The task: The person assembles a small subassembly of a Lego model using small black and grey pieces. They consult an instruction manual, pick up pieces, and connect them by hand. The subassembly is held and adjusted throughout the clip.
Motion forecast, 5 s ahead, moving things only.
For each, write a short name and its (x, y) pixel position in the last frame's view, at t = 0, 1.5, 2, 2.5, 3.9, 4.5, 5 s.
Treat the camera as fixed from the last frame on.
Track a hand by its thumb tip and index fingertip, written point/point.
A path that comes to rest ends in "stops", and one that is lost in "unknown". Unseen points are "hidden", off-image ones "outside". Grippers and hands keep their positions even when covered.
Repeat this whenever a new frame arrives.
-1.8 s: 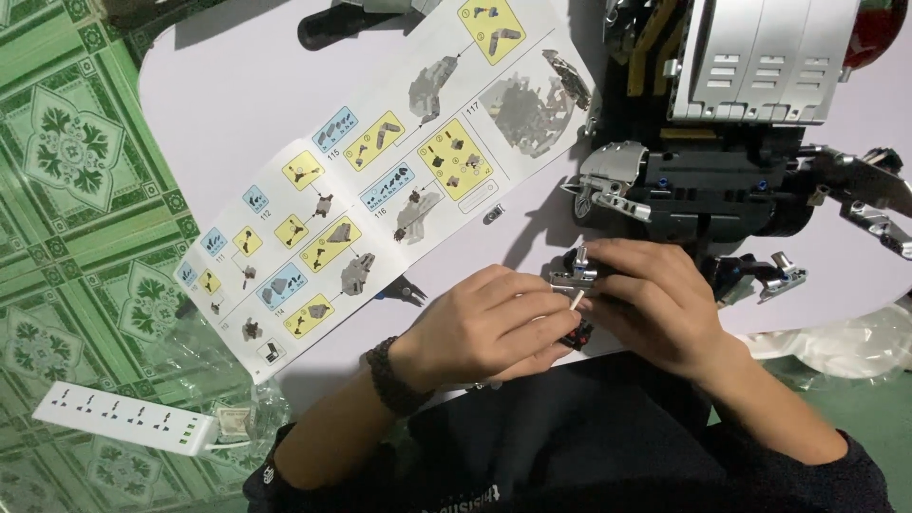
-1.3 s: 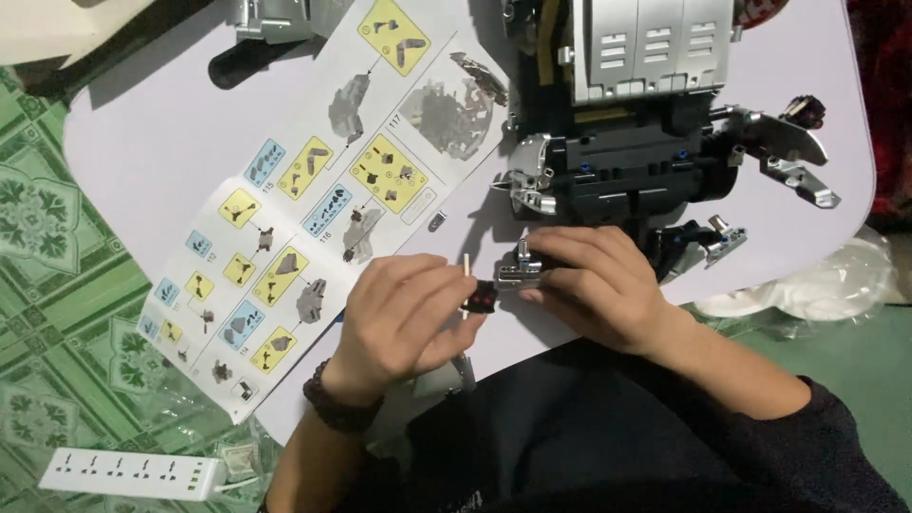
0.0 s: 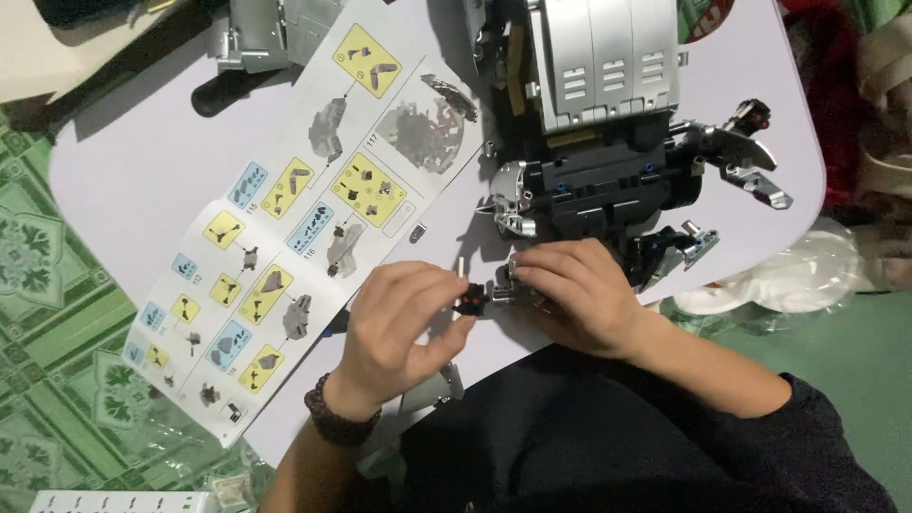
black Lego subassembly with red pin: (470, 299) (472, 263) (467, 273) (481, 263) (497, 271) (496, 278) (492, 282)
left hand: (471, 316)/(470, 282) (448, 244)/(475, 245) (443, 258)/(463, 253) (472, 254)/(475, 249) (482, 256)/(491, 253) stops
right hand: (521, 291)/(512, 266) (512, 303)/(520, 285) (513, 306)/(520, 287) (512, 305)/(518, 287) (510, 302)/(498, 292) (515, 300)/(508, 292) (516, 303)/(508, 296)

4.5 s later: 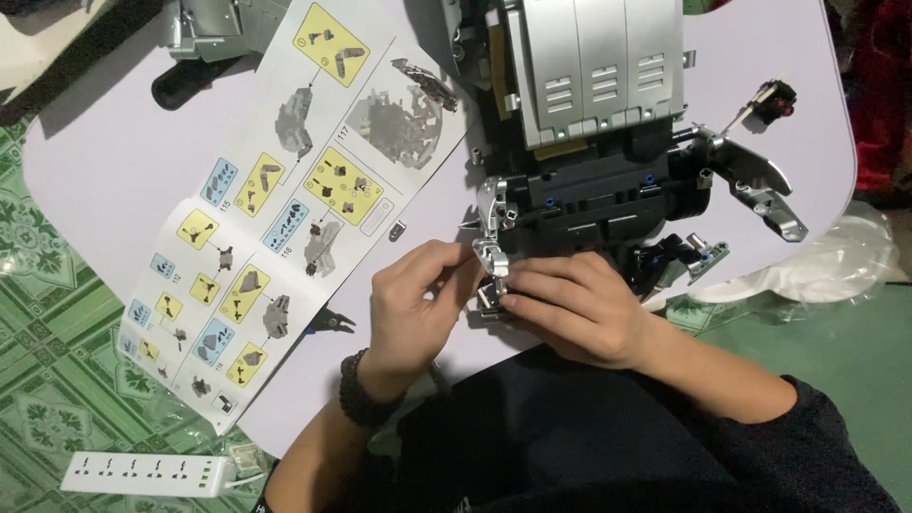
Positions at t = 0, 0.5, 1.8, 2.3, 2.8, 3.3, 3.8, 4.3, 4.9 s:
left hand: (479, 254)/(485, 259) (478, 257)/(486, 259) (473, 267)/(485, 274) (500, 285)/(497, 283) (506, 312)/(500, 281) (465, 249)/(483, 242) (482, 261)/(487, 265) (484, 264)/(491, 263) (477, 265)/(487, 270)
right hand: (510, 305)/(501, 299) (513, 307)/(501, 303) (519, 307)/(498, 303) (525, 291)/(512, 290) (517, 301)/(516, 296) (510, 304)/(504, 287) (511, 297)/(505, 292) (514, 293)/(507, 291) (519, 302)/(506, 298)

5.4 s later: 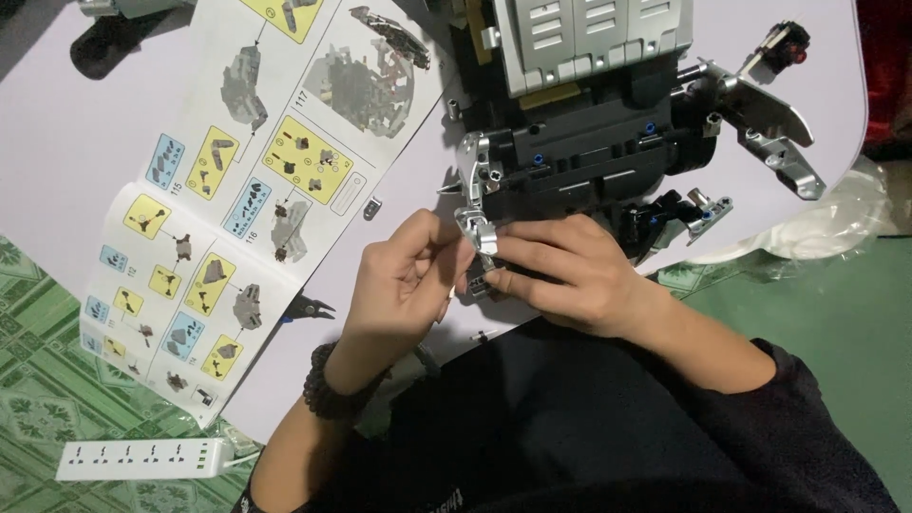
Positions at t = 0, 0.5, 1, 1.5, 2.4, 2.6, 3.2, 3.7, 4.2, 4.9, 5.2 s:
left hand: (466, 242)/(474, 250) (458, 241)/(468, 226) (460, 247)/(451, 253) (447, 269)/(453, 257) (449, 273)/(460, 262) (448, 274)/(459, 263) (456, 269)/(452, 230) (469, 271)/(467, 238) (467, 274)/(473, 240) (455, 260)/(464, 235) (447, 267)/(459, 243)
right hand: (499, 271)/(493, 277) (494, 273)/(490, 272) (505, 294)/(493, 271) (508, 272)/(489, 227) (492, 269)/(462, 226) (496, 266)/(465, 227) (492, 261)/(468, 227) (499, 267)/(479, 238) (504, 267)/(478, 239) (501, 284)/(478, 236) (497, 296)/(479, 239)

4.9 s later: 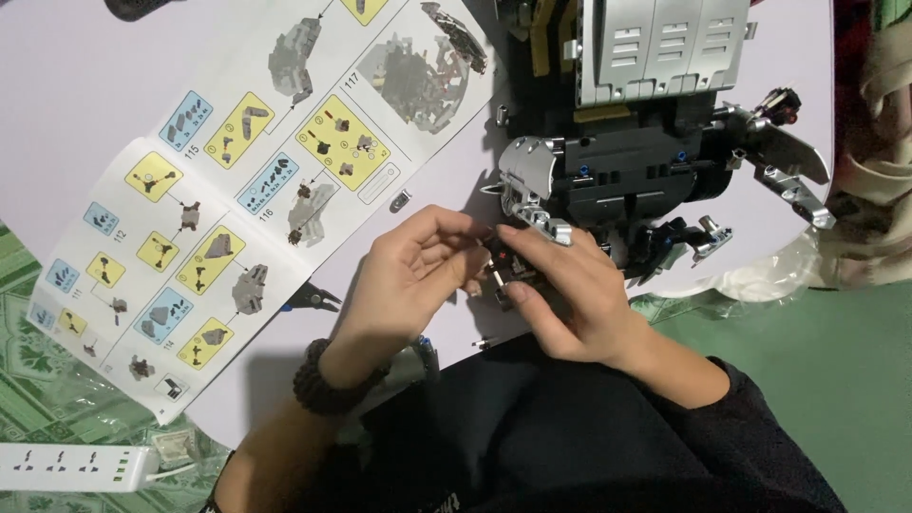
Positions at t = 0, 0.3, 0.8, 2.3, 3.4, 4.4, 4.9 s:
tiny black clip with white bar: (482, 343) (482, 343) (482, 343) (482, 343) (482, 343) (463, 273) (492, 303)
left hand: (478, 253)/(485, 232) (474, 258)/(486, 237) (452, 240)/(487, 234) (477, 250)/(484, 268) (484, 259)/(482, 284) (455, 295)/(457, 277) (490, 313)/(491, 294)
right hand: (516, 282)/(502, 233) (509, 295)/(502, 237) (510, 293)/(504, 234) (508, 287)/(500, 262) (530, 290)/(498, 287) (516, 328)/(519, 255) (499, 327)/(504, 310)

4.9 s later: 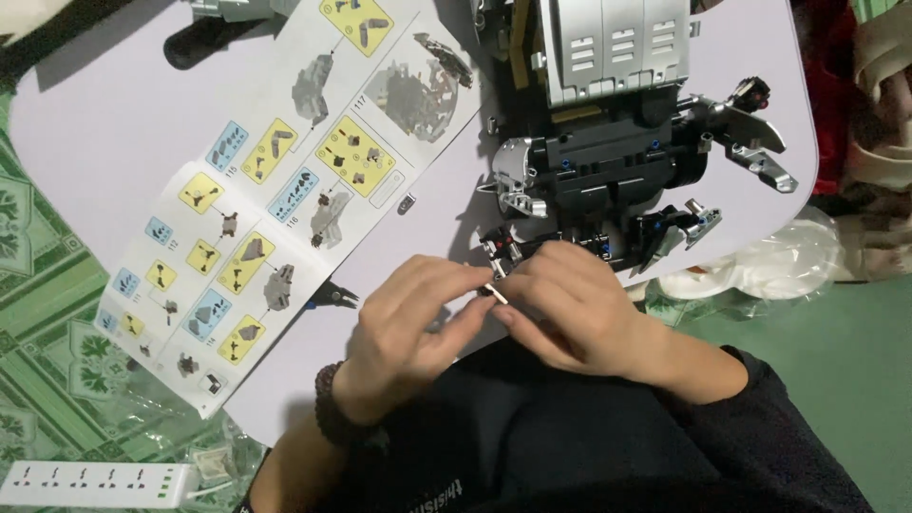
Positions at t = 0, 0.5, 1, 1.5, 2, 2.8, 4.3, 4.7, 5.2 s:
black Lego subassembly with red pin: (497, 245) (497, 245) (497, 245) (497, 245) (493, 249) (488, 258) (488, 262) (491, 262) (495, 267)
tiny black clip with white bar: (493, 292) (490, 310) (503, 330) (490, 311) (462, 243) (471, 247) (482, 263) stops
left hand: (488, 294)/(486, 271) (494, 314)/(497, 278) (493, 336)/(493, 300) (460, 308)/(479, 300) (442, 235)/(460, 246) (455, 242)/(461, 271) (461, 247)/(476, 238) (464, 252)/(478, 256) (465, 253)/(486, 254)
right hand: (497, 306)/(500, 289) (502, 323)/(483, 320) (511, 340)/(512, 343) (502, 323)/(506, 326) (518, 294)/(517, 242) (491, 313)/(503, 235) (498, 299)/(496, 242) (489, 304)/(492, 244) (497, 298)/(497, 247)

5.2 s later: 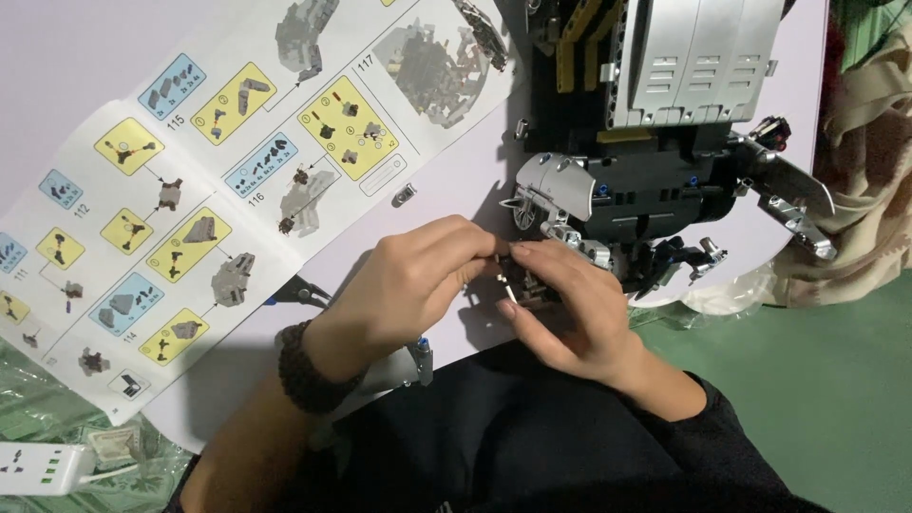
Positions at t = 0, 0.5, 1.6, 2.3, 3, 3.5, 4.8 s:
tiny black clip with white bar: (499, 265) hidden hidden (438, 211) (426, 210) (481, 250) (492, 251)
left hand: (481, 252)/(505, 256) (487, 256)/(512, 243) (490, 278)/(491, 279) (492, 273)/(486, 284) (421, 216)/(425, 174) (469, 248)/(474, 244) (483, 265)/(489, 254)
right hand: (504, 302)/(513, 246) (515, 313)/(520, 266) (523, 297)/(529, 273) (523, 296)/(529, 270) (515, 311)/(512, 270) (513, 313)/(529, 242) (514, 309)/(525, 243)

